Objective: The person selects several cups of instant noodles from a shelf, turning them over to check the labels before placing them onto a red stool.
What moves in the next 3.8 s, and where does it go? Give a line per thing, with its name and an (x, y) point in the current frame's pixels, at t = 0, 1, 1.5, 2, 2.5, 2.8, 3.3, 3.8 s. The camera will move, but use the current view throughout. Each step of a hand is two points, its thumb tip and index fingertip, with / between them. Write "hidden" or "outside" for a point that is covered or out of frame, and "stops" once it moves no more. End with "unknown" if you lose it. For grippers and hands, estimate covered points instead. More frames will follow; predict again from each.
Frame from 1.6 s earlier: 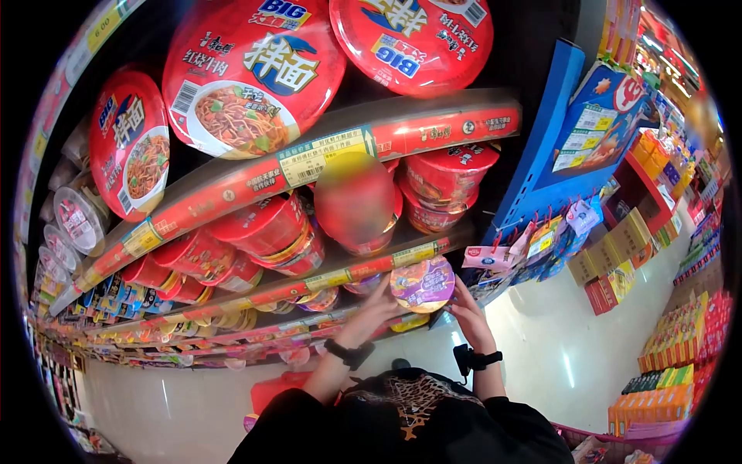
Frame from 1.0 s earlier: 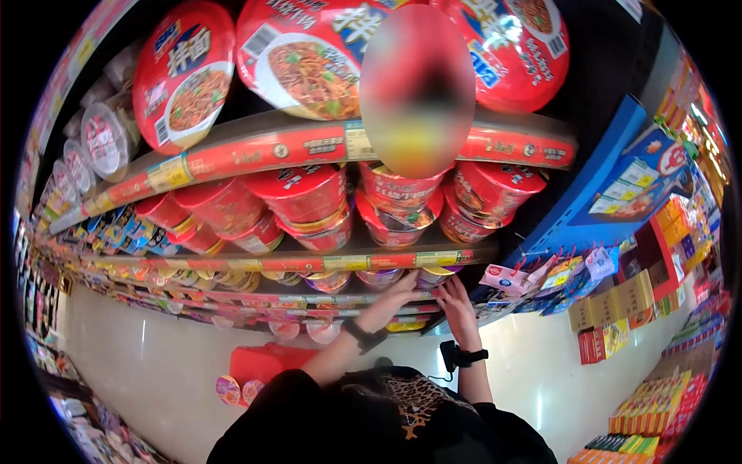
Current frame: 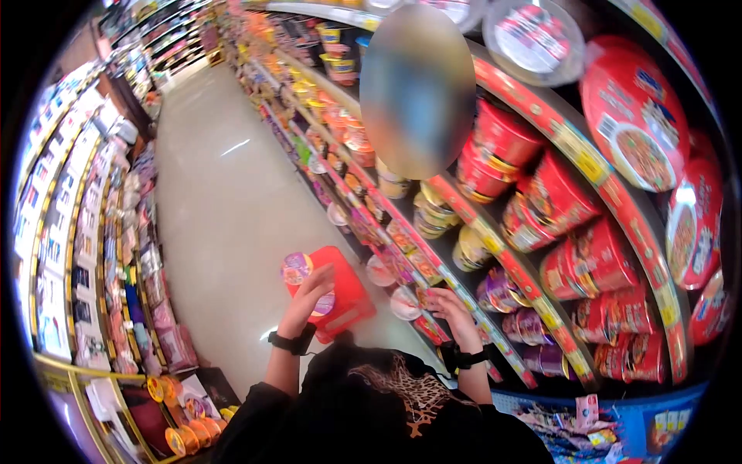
purple instant noodle cup: (322, 302) (322, 302) (314, 296) (310, 293) (311, 270) (328, 246) (421, 279) (485, 324)
left hand: (330, 287)/(331, 266) (277, 303)/(283, 303) (291, 292)/(299, 296) (294, 286)/(301, 289) (283, 272)/(291, 271) (284, 248)/(298, 239) (364, 281)/(392, 251) (452, 323)/(477, 294)
right hand: (443, 299)/(434, 291) (323, 283)/(327, 282) (336, 299)/(347, 290) (326, 293)/(330, 292) (337, 274)/(336, 272) (365, 273)/(363, 257) (435, 336)/(456, 303) (479, 374)/(505, 350)

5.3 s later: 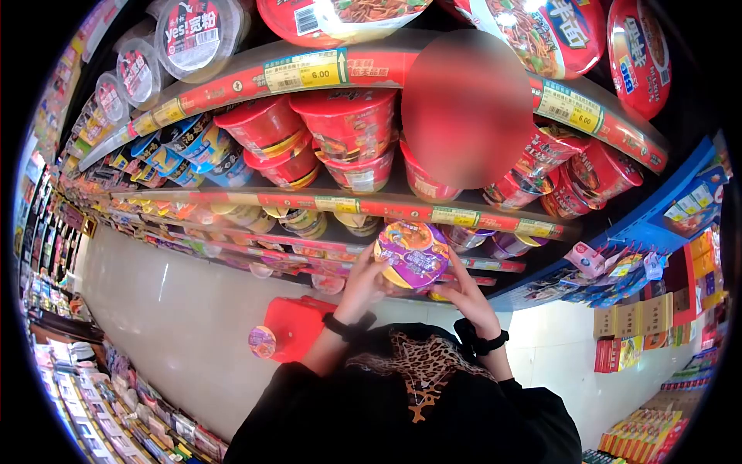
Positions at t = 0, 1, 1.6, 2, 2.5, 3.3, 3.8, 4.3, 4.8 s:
purple instant noodle cup: (412, 255) (413, 251) (375, 260) (368, 274) (360, 278) (348, 288) (359, 280) (405, 236) (416, 233)
left hand: (385, 262)/(381, 241) (383, 256)/(387, 249) (348, 271)/(355, 262) (336, 287)/(347, 279) (327, 293)/(335, 281) (314, 302)/(316, 282) (326, 292)/(333, 275) (377, 245)/(381, 232) (390, 222)/(395, 217)
right hand: (438, 289)/(451, 247) (429, 270)/(439, 245) (422, 264)/(412, 260) (422, 209)/(410, 213) (416, 200)/(416, 198) (413, 182)/(418, 176) (408, 195)/(409, 193) (442, 238)/(430, 236) (438, 248)/(441, 230)

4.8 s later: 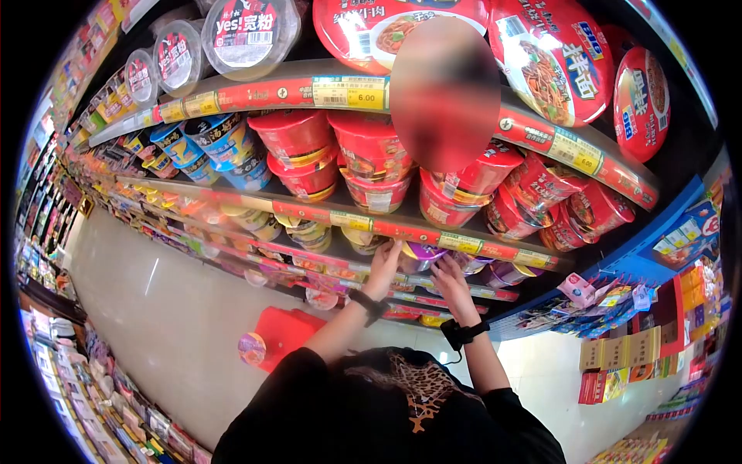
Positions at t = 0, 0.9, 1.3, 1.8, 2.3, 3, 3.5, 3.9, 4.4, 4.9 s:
purple instant noodle cup: (252, 348) (252, 348) (252, 348) (252, 348) (250, 348) (264, 358) (269, 347) (301, 318) (394, 297) (448, 296)
left hand: (399, 243)/(403, 238) (283, 296)/(288, 289) (242, 343)/(249, 342) (232, 372)/(241, 371) (235, 362)/(243, 362) (253, 369)/(260, 369) (252, 357)/(259, 362) (271, 322)/(280, 323) (364, 290)/(372, 294) (424, 283)/(430, 290)
right hand: (442, 271)/(444, 255) (336, 293)/(331, 296) (281, 313)/(280, 316) (252, 337)/(256, 338) (252, 340)/(258, 331) (261, 345)/(263, 347) (278, 333)/(275, 331) (326, 312)/(320, 302) (466, 278)/(458, 273) (494, 252)/(481, 263)

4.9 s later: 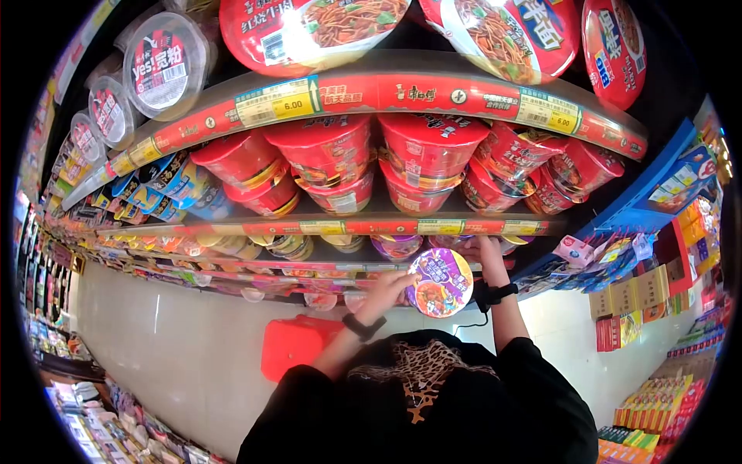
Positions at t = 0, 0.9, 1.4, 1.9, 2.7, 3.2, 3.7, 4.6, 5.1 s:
purple instant noodle cup: (439, 282) (428, 283) (435, 276) (454, 252) (454, 245) (455, 246) (445, 244) stops
left hand: (411, 275)/(419, 281) (402, 281)/(408, 289) (409, 277)/(415, 282) (432, 248)/(437, 252) (441, 230)/(445, 232) (444, 252)/(447, 249) (305, 323)/(312, 315) (209, 381)/(212, 372) (221, 359)/(227, 352)
right hand: (479, 228)/(467, 241) (463, 197)/(461, 194) (454, 225)/(445, 223) (481, 261)/(472, 261) (470, 242)/(466, 249) (472, 248)/(467, 257) (447, 294)/(441, 301) (356, 316)/(354, 319) (361, 319)/(358, 324)

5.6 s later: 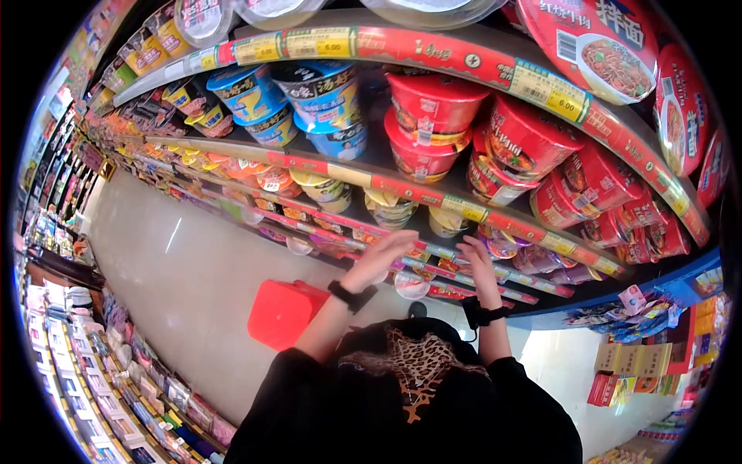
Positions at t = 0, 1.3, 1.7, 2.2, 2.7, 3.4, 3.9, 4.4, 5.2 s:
yellow instant noodle cup: (449, 220) (442, 227) (447, 229) (450, 230) (437, 244) (303, 284) (268, 325) (254, 321) (254, 322)
left hand: (407, 244)/(414, 234) (427, 228)/(428, 236) (437, 217)/(430, 212) (434, 222)/(428, 212) (411, 248)/(408, 222) (268, 297)/(269, 282) (247, 334)/(247, 329) (238, 335)/(238, 330) (249, 305)/(253, 287)
right hand: (469, 250)/(466, 240) (476, 227)/(468, 232) (474, 224)/(465, 230) (469, 227)/(463, 232) (465, 249)/(465, 241) (314, 281)/(315, 269) (264, 320)/(269, 314) (260, 326)/(262, 317) (326, 270)/(328, 263)

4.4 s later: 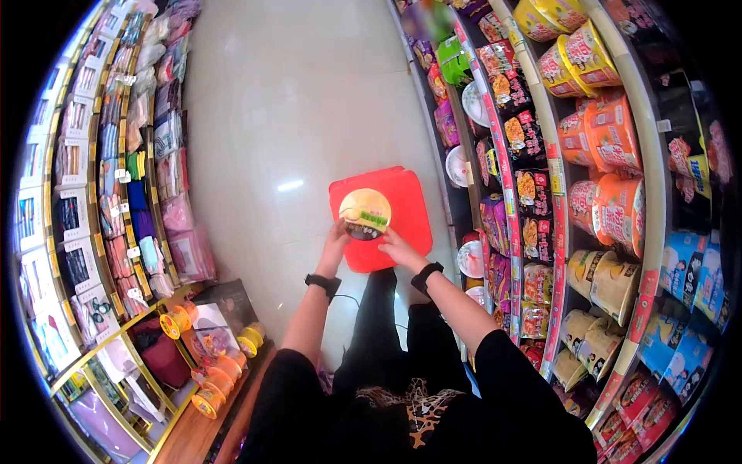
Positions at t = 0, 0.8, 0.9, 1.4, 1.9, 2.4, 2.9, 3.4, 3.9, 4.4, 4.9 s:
yellow instant noodle cup: (570, 369) (570, 369) (570, 369) (570, 369) (570, 369) (567, 371) (557, 379) (545, 369) (513, 323) (395, 258) (362, 217)
left hand: (348, 235)/(345, 216) (483, 340)/(500, 314) (494, 345)/(510, 321) (540, 391)/(555, 380) (571, 395)/(579, 381) (579, 392)/(586, 378) (566, 392)/(572, 378) (561, 389)/(565, 377) (526, 357)/(522, 339) (371, 287)/(367, 262) (344, 236)/(339, 215)
right hand: (378, 244)/(385, 227) (532, 345)/(534, 335) (533, 358)/(536, 349) (533, 409)/(536, 400) (555, 414)/(563, 405) (564, 404)/(574, 396) (557, 410)/(565, 403) (556, 404)/(557, 395) (548, 368)/(545, 352) (445, 283)/(437, 274) (388, 230)/(389, 223)

